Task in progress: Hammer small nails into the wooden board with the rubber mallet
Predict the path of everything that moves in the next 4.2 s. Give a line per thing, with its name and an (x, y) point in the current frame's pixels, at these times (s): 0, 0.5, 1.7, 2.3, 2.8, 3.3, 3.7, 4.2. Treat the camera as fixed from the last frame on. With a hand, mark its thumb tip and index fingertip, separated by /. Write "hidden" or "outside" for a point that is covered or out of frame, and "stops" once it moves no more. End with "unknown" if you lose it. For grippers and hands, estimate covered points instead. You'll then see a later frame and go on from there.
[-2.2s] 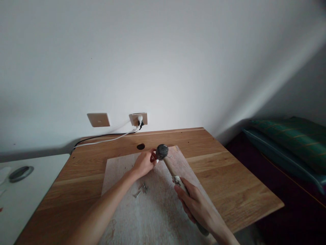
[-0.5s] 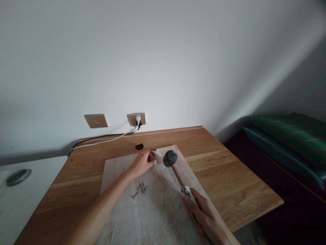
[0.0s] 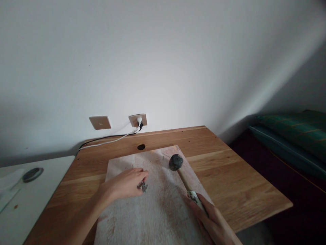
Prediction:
rubber mallet with wooden handle: (189, 190) (189, 190) (177, 182) (164, 175) (165, 176) (166, 177) (169, 180) hidden
small metal nail: (142, 184) (150, 160) stops
left hand: (136, 188)/(143, 186) (146, 164)/(151, 165) (148, 162)/(152, 158) (146, 162)/(152, 150) (145, 163)/(152, 149) (145, 163)/(152, 150) (146, 163)/(152, 150) (141, 174)/(143, 171)
right hand: (190, 200)/(187, 199) (190, 199)/(186, 196) (177, 192)/(177, 196) (164, 183)/(164, 187) (164, 184)/(164, 189) (164, 186)/(164, 190) (169, 191)/(169, 193) unknown

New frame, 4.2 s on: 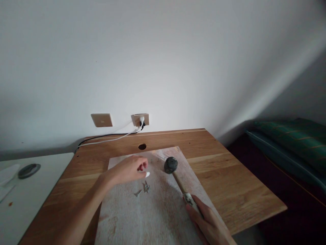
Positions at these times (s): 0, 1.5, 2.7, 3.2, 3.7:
rubber mallet with wooden handle: hidden (185, 193) (161, 178) stops
left hand: (144, 173)/(146, 171) (143, 162)/(145, 162) (141, 164)/(148, 153) stops

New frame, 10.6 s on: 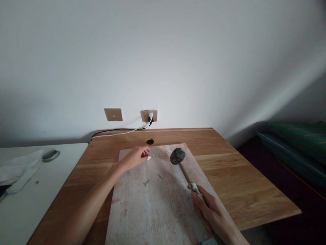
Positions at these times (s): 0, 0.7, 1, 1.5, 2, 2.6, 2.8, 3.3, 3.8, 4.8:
rubber mallet with wooden handle: (190, 182) (165, 170) (164, 170) (164, 172) (164, 171) (163, 172) (163, 173) (181, 180) (187, 183) (186, 183)
small metal nail: (160, 176) (160, 176) (160, 176) (160, 176) (160, 176) (160, 176) (160, 176) (160, 176) (166, 176) (142, 155)
left hand: (147, 157)/(151, 155) (144, 158)/(148, 155) (143, 158)/(150, 147) (144, 158)/(150, 150) (142, 158)/(149, 152) (142, 158)/(149, 151) (143, 158)/(150, 151) (146, 158)/(150, 150) (159, 183)/(169, 185) (139, 158)/(144, 156)
right hand: (191, 192)/(188, 192) (164, 179)/(166, 187) (163, 179)/(165, 187) (163, 180)/(165, 188) (163, 181)/(165, 188) (164, 182)/(165, 189) (164, 183)/(165, 190) (180, 190)/(180, 193) (187, 192)/(185, 194) (187, 192)/(185, 194)

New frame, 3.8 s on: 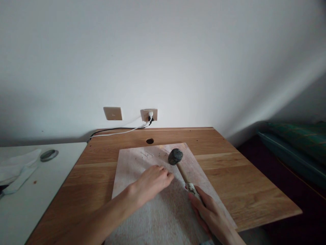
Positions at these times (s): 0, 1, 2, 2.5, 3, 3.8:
rubber mallet with wooden handle: (187, 183) (187, 183) (163, 171) (159, 170) stops
small metal nail: (166, 176) (142, 154) (143, 155) (142, 156) stops
left hand: (159, 183)/(169, 185) (138, 157)/(144, 156) (139, 158)/(144, 153) (139, 158)/(144, 151) (138, 158)/(143, 150) (137, 159)/(143, 154)
right hand: (188, 193)/(185, 194) (188, 192)/(185, 194) (162, 180)/(165, 187) (158, 179)/(162, 187) (157, 181)/(161, 188) (157, 182)/(160, 189)

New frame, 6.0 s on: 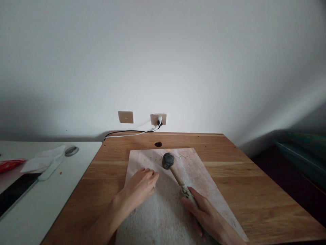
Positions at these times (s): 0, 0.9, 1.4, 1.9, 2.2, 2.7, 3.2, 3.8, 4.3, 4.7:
rubber mallet with wooden handle: (182, 186) (277, 220) (288, 182) (187, 168) (254, 175) (182, 165) (162, 173) stops
small metal nail: (155, 182) (143, 156) stops
left hand: (151, 184)/(155, 185) (141, 158)/(144, 157) (142, 158)/(146, 157) (141, 160)/(146, 157) (141, 161)/(146, 159) (142, 160)/(146, 156) (141, 161)/(145, 156) (141, 161)/(146, 153) (141, 160)/(145, 156) (140, 161)/(145, 156)
right hand: (182, 195)/(181, 198) (221, 194)/(224, 202) (241, 177)/(242, 187) (183, 176)/(187, 188) (212, 171)/(214, 180) (174, 175)/(176, 182) (162, 184)/(165, 188) (162, 182)/(165, 187) stops

